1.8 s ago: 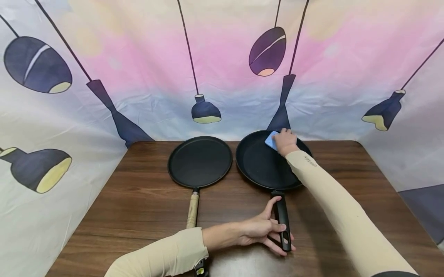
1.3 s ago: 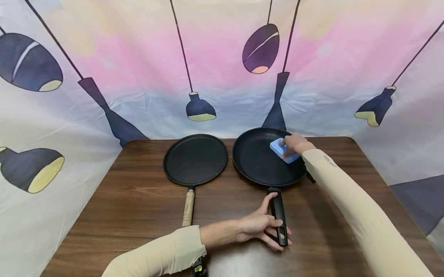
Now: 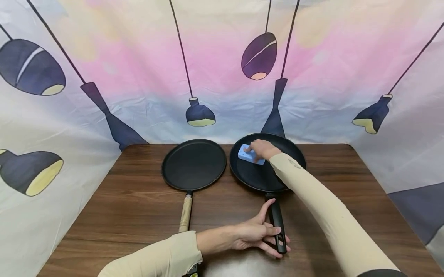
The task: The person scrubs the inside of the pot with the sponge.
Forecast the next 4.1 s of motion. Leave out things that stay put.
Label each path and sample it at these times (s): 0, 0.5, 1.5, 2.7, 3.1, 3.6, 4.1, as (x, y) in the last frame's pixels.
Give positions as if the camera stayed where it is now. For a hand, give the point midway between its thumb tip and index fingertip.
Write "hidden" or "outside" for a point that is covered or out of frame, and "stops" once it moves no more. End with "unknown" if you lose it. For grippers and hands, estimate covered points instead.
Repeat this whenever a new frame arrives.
blue sponge: (250, 155) (274, 152) (254, 168) (255, 166) (256, 154) (263, 176) (258, 153)
right hand: (244, 156) (268, 152) (247, 171) (249, 168) (250, 157) (258, 178) (253, 155)

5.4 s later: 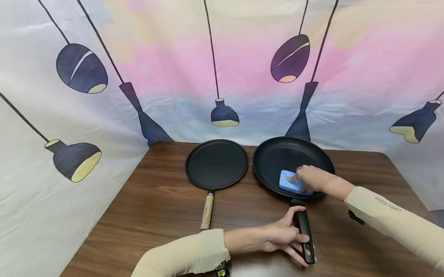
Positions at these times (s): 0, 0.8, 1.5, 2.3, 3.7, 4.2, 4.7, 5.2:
blue sponge: hidden (300, 178) (295, 151) (330, 173) (272, 151) (302, 144) (324, 160) (328, 168)

